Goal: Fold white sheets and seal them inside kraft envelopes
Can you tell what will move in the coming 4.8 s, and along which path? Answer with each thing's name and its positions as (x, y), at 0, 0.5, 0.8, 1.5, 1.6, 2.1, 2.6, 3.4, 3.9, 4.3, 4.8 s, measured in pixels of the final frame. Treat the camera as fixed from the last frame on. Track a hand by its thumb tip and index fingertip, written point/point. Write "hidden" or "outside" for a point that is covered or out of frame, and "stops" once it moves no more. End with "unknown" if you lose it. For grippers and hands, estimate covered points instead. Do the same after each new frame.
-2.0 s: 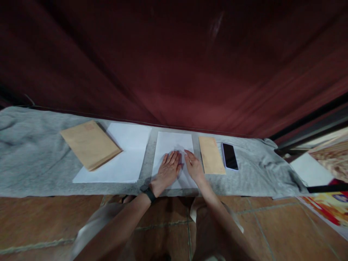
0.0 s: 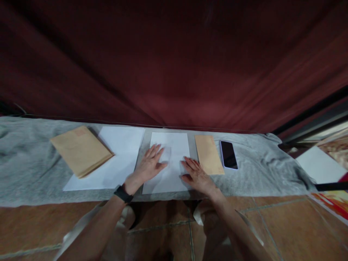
white paper sheet: (169, 161) (169, 160) (169, 158) (171, 164) (172, 167) (171, 158) (172, 157) (173, 154) stops
left hand: (163, 164)/(163, 151) (166, 191)/(177, 179) (167, 184)/(173, 182) (150, 184)/(161, 172) (152, 181)/(162, 175) (156, 175)/(160, 171) (160, 160)/(160, 159) (158, 152)/(155, 152) (158, 153)/(153, 145) unknown
right hand: (184, 176)/(181, 162) (188, 173)/(184, 164) (195, 174)/(184, 164) (189, 179)/(181, 175) (190, 180)/(180, 177) (188, 174)/(187, 175) (190, 163)/(192, 171) (190, 158)/(191, 160) (191, 155)/(193, 157) (192, 154)/(194, 155) (188, 152)/(194, 146)

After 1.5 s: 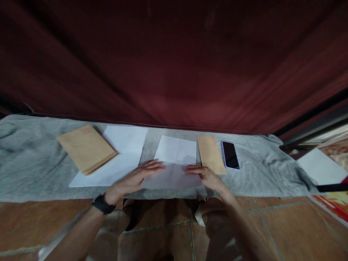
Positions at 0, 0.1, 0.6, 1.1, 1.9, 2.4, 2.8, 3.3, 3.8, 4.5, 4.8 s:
white paper sheet: (175, 162) (176, 166) (175, 156) (175, 156) (176, 153) stops
left hand: (155, 182)/(165, 170) (156, 179)/(166, 173) (161, 173)/(164, 169) (164, 158)/(164, 158) (161, 151)/(158, 151) (161, 152)/(157, 145) unknown
right hand: (192, 178)/(184, 173) (193, 178)/(184, 175) (191, 173)/(190, 174) (193, 162)/(195, 170) (193, 158)/(194, 160) (194, 154)/(195, 157) (195, 153)/(196, 154) (191, 152)/(197, 146) (185, 153)/(187, 147) (177, 157)/(179, 148) (177, 157)/(180, 148)

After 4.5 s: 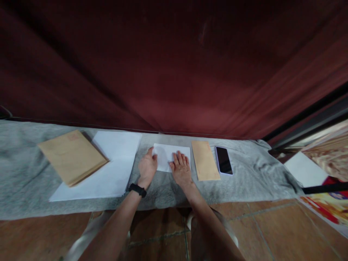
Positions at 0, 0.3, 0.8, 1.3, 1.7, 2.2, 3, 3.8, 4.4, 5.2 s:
white paper sheet: (171, 158) (171, 158) (170, 158) (170, 159) (170, 159) (168, 163) (165, 168) stops
left hand: (155, 156)/(153, 149) (153, 157)/(153, 149) (173, 161)/(173, 153) (161, 159)/(157, 150) (155, 161)/(152, 151) (153, 168)/(153, 154) (171, 168)/(169, 158) (157, 168)/(153, 157) (168, 175)/(169, 163) (155, 164)/(153, 154)
right hand: (171, 164)/(174, 154) (172, 164)/(174, 154) (175, 165)/(174, 155) (178, 161)/(183, 153) (179, 162)/(184, 153) (174, 163)/(175, 154) (170, 169)/(168, 159) (177, 168)/(181, 157) (170, 168)/(171, 158) (182, 168)/(186, 163)

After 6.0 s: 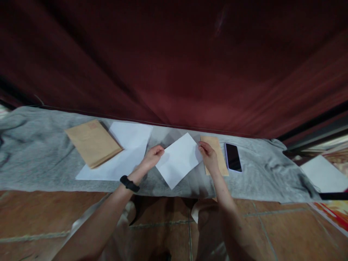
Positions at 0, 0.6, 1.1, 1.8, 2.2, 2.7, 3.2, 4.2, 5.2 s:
white paper sheet: (179, 159) (173, 154) (172, 154) (173, 154) (174, 154) (174, 152) (174, 152) (173, 150) (174, 157)
left hand: (164, 152)/(163, 155) (160, 160)/(161, 156) (160, 161)/(162, 153) (161, 178)/(170, 168) (163, 163)/(164, 164) (162, 156)/(163, 156) (163, 154)/(160, 145) (163, 153)/(165, 149) (163, 160)/(165, 156)
right hand: (200, 148)/(198, 145) (176, 166)/(176, 155) (191, 167)/(181, 157) (183, 172)/(178, 168) (186, 164)/(186, 168) (186, 158)/(186, 159) (186, 156)/(188, 152) (187, 151)/(189, 147) (188, 157)/(189, 152)

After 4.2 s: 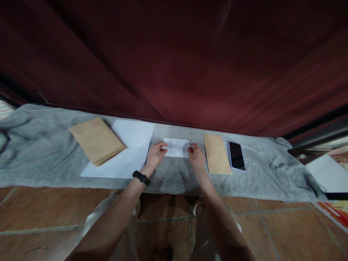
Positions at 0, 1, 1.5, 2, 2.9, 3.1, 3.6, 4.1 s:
white paper sheet: (176, 148) (177, 155) stops
left hand: (166, 151)/(167, 146) (166, 158)/(168, 154) (166, 158)/(168, 153) (165, 156)/(167, 152) (181, 158)/(178, 148) (179, 158)/(176, 148) (173, 157)/(170, 147) (172, 158)/(173, 147)
right hand: (190, 149)/(191, 145) (191, 155)/(192, 150) (190, 155)/(190, 150) (175, 160)/(176, 150) (181, 160)/(180, 149) (183, 158)/(185, 148) (191, 157)/(194, 148) (175, 159)/(174, 149)

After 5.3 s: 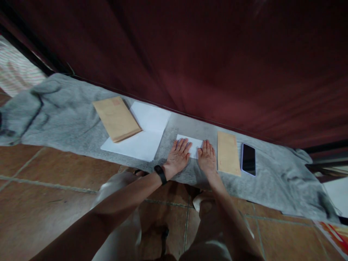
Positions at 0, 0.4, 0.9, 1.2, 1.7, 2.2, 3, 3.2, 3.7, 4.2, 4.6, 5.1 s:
white paper sheet: (189, 147) (190, 147) (190, 147) (190, 146) (205, 142) (198, 149) (192, 153) stops
left hand: (189, 154)/(191, 144) (189, 154)/(191, 144) (189, 154)/(191, 144) (190, 154)/(191, 144) (200, 145)/(202, 139) (196, 149)/(196, 147) (180, 150)/(180, 141) (180, 149)/(181, 141) (188, 150)/(189, 143) (195, 156)/(194, 144) (190, 154)/(187, 141) (189, 156)/(190, 145)
right hand: (200, 151)/(205, 142) (203, 151)/(206, 145) (202, 151)/(201, 151) (200, 150)/(200, 151) (210, 153)/(206, 147) (203, 152)/(197, 146) (191, 154)/(193, 144) (192, 154)/(196, 145) (193, 156)/(198, 146) (198, 156)/(201, 146) (202, 155)/(207, 147) (192, 155)/(193, 146)

